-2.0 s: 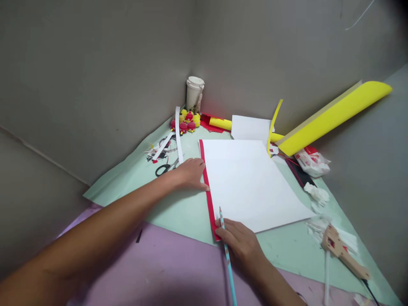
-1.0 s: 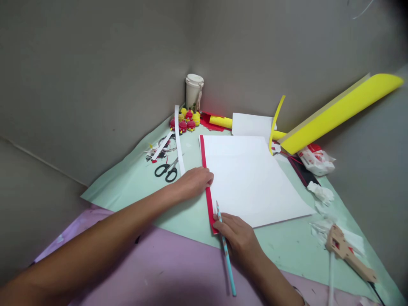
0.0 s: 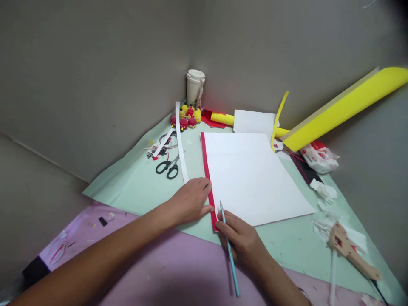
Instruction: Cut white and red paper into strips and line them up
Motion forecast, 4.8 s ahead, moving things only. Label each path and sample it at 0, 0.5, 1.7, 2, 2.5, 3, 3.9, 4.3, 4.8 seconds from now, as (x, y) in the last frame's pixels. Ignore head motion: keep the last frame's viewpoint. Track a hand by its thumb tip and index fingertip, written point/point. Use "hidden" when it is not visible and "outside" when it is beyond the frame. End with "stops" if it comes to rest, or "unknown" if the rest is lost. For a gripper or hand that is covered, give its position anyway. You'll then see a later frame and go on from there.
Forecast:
light blue pencil: (229, 249) (230, 250) (249, 215) (241, 202) (238, 199) (238, 202) (246, 230) (250, 245) (255, 261)
left hand: (213, 209)/(213, 191) (214, 213)/(215, 190) (216, 217)/(214, 189) stops
right hand: (224, 232)/(211, 225) (223, 232)/(212, 227) (232, 198)/(223, 193) (224, 190)/(219, 193) (223, 189)/(217, 192) (224, 191)/(217, 195) (228, 214)/(220, 218) (230, 224)/(223, 230) (231, 235)/(225, 242)

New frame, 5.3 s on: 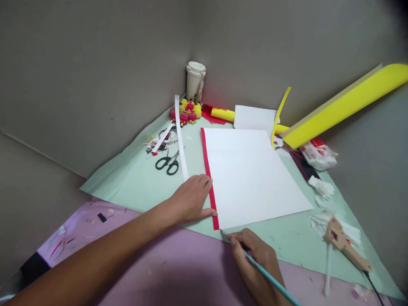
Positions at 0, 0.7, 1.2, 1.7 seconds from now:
red paper strip: (208, 173) (207, 170) (196, 156) (175, 143)
light blue pencil: (260, 268) (253, 253) (246, 237) (242, 229)
left hand: (217, 213)/(214, 185) (215, 201)/(214, 183) (196, 161)/(197, 156) (171, 143)/(168, 135)
right hand: (235, 240)/(227, 246) (241, 232)/(233, 224) (232, 226)/(235, 212) (232, 227)/(233, 215)

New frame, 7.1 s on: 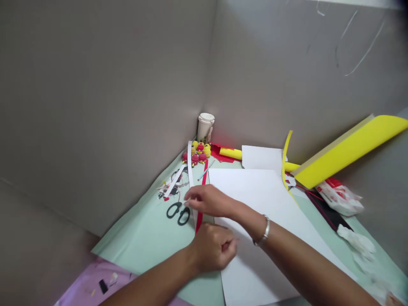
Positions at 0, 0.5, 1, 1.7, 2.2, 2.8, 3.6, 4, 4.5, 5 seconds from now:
large white paper sheet: (268, 223) (268, 223) (268, 223) (268, 223) (268, 223) (268, 223) (268, 223) (268, 223) (276, 229) (269, 224)
black-handled scissors: (182, 208) (171, 215) (229, 186) (242, 231) (236, 236) (240, 236) (256, 226) (253, 228) (253, 229) (249, 228)
left hand: (233, 242)/(222, 250) (231, 246)/(232, 245) (227, 217)/(226, 228) (242, 238)/(245, 227) (240, 240)/(245, 229) (242, 231)/(246, 227) (219, 207)/(214, 205) (219, 210)/(219, 210) (227, 212)/(223, 206) (224, 211)/(221, 211)
right hand: (187, 203)/(184, 202) (178, 215)/(175, 217) (240, 198)/(241, 198) (243, 259)/(233, 257) (243, 244)/(243, 221) (241, 246)/(241, 220) (257, 232)/(252, 216) (255, 232)/(249, 217) (253, 232)/(247, 219) (250, 233)/(244, 217)

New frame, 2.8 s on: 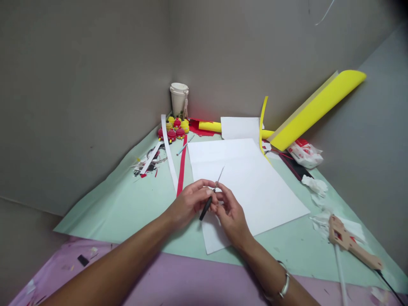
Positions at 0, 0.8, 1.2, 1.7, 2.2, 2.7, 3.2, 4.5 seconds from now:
large white paper sheet: (239, 186) (239, 186) (239, 186) (243, 184) (237, 180) (236, 179) (235, 179) (240, 179)
black-handled scissors: (212, 196) (227, 186) (225, 188) (224, 189) (222, 189) (223, 194) (222, 262) (240, 245)
left hand: (212, 190)/(217, 188) (192, 175)/(189, 175) (193, 178)/(194, 179) (203, 180)/(199, 176) (199, 179)/(197, 180) (201, 181)/(196, 183) (200, 185)/(199, 183) (194, 196)/(192, 197)
right hand: (216, 205)/(215, 184) (228, 190)/(225, 179) (225, 190)/(223, 181) (224, 191)/(221, 182) (222, 192)/(218, 182) (225, 198)/(218, 189) (225, 264)/(212, 259) (239, 250)/(234, 233)

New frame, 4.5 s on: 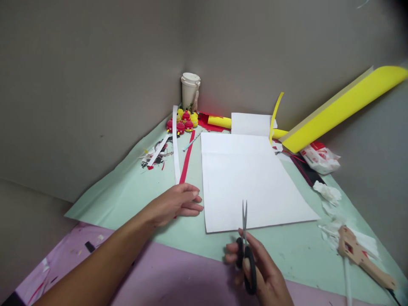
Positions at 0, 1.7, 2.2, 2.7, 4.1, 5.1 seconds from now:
black-handled scissors: (245, 247) (246, 231) (239, 243) (232, 256) (229, 250) (229, 249)
left hand: (200, 192)/(198, 193) (220, 209)/(222, 195) (219, 206)/(217, 198) (220, 213)/(216, 198) (221, 219)/(221, 199) (221, 218)/(219, 198)
right hand: (244, 253)/(238, 233) (244, 236)/(241, 222) unknown

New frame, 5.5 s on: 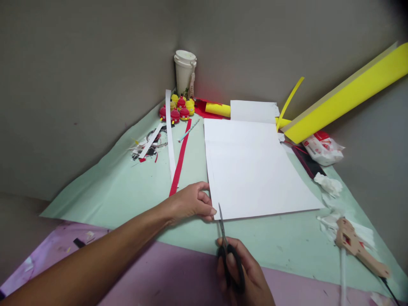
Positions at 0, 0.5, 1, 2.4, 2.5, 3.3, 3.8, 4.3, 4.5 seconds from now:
left hand: (218, 214)/(217, 191) (221, 208)/(218, 197) (218, 209)/(217, 201) (220, 213)/(217, 203) stops

